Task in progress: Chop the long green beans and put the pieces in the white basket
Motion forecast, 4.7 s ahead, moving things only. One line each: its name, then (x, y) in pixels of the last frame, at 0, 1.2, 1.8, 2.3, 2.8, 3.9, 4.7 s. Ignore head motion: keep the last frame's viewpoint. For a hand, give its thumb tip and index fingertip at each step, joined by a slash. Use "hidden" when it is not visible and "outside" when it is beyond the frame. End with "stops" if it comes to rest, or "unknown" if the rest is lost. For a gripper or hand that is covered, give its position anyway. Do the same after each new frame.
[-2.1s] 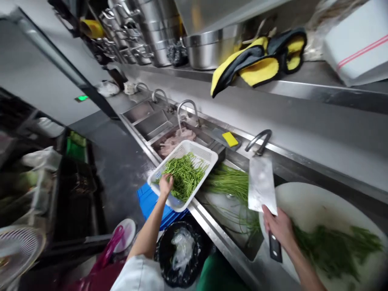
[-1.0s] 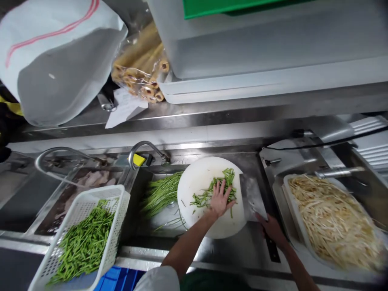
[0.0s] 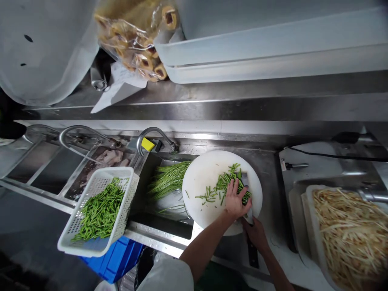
steel cleaver with black handle: (247, 206) hidden (261, 260) (263, 197) (245, 179) (245, 202) (248, 201)
large pile of chopped green beans: (240, 191) (97, 212) hidden hidden hidden hidden hidden
left hand: (250, 201)/(248, 187) (87, 220)/(89, 215) (203, 183)/(205, 184) (205, 182)/(206, 183) unknown

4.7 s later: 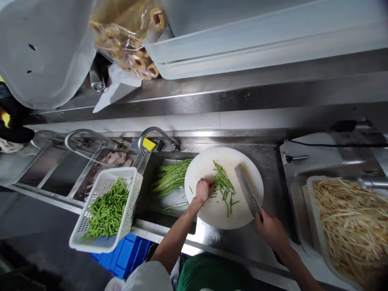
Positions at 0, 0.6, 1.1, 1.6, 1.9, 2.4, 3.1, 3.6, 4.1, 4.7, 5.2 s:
handful of green bean scraps: (211, 191) (213, 190) (209, 193) (212, 190) (215, 188) (213, 187) (211, 186) (203, 197) (210, 186) (209, 192) (191, 184)
left hand: (212, 185)/(213, 186) (214, 187)/(216, 188) (207, 190)/(209, 193) (214, 188)/(216, 190) (218, 186)/(218, 188) (212, 187)/(213, 188) (213, 185)/(215, 184) (203, 198)/(205, 200) (210, 186)/(212, 186) (213, 194)/(214, 193) (196, 183)/(195, 183)

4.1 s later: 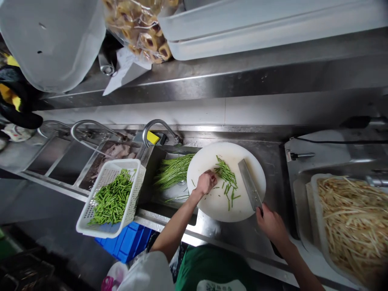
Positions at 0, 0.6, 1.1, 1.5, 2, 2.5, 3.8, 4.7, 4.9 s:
handful of green bean scraps: (212, 180) (210, 186) (193, 178) (208, 176) (227, 186) (231, 183) (206, 198) (145, 265) (143, 260)
left hand: (212, 180)/(214, 181) (215, 188)/(216, 187) (198, 177)/(197, 176) (212, 176)/(212, 174) (230, 189)/(231, 191) (231, 189)/(233, 189) (213, 196)/(215, 192) (154, 253)/(155, 261) (153, 247)/(155, 249)

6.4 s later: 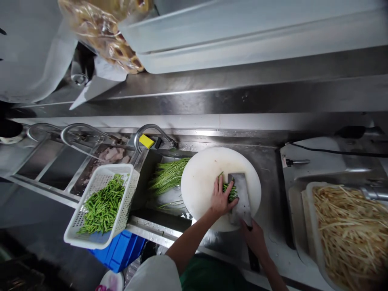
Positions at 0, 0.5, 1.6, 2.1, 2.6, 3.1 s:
steel cleaver with black handle: (241, 205) (233, 204) (121, 213) (189, 221) (269, 232) (228, 204)
small pile of chopped green beans: (230, 191) (230, 185) (88, 208) hidden hidden hidden
left hand: (237, 200)/(233, 182) (240, 196)/(238, 182) (94, 201)/(99, 199) (222, 174)/(222, 175) (224, 200)/(227, 198) (210, 212)/(212, 211)
right hand: (241, 218)/(241, 219) (231, 215)/(230, 216) (154, 216)/(161, 219) unknown

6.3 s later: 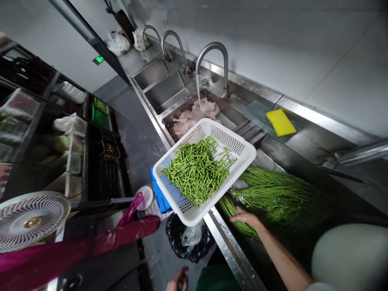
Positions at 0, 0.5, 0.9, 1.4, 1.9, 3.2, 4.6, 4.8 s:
bunch of long green beans: (261, 200) (272, 225) (306, 238) (351, 271) outside outside outside outside
right hand: (231, 215)/(232, 210) (263, 225)/(261, 200) (348, 258)/(334, 234) outside unknown

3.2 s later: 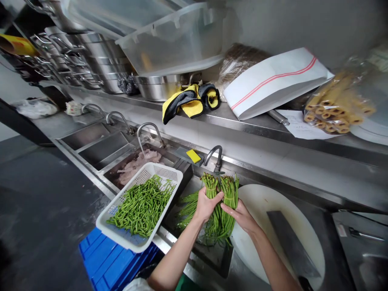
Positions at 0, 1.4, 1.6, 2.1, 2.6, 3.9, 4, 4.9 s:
bunch of long green beans: (218, 210) (254, 216) (245, 212) (240, 211) (235, 213) (233, 213) (233, 212) (236, 214)
left hand: (224, 193)/(220, 191) (270, 231)/(293, 215) (258, 229)/(273, 220) (262, 249)/(277, 222) (268, 251)/(278, 234) (270, 250)/(276, 230) (270, 250)/(276, 229) (267, 245)/(266, 239)
right hand: (222, 204)/(219, 194) (306, 230)/(294, 218) (288, 229)/(270, 223) (285, 242)/(281, 240) (277, 247)/(273, 244) (279, 248)/(280, 251) (287, 254)/(289, 257) (283, 252)/(278, 253)

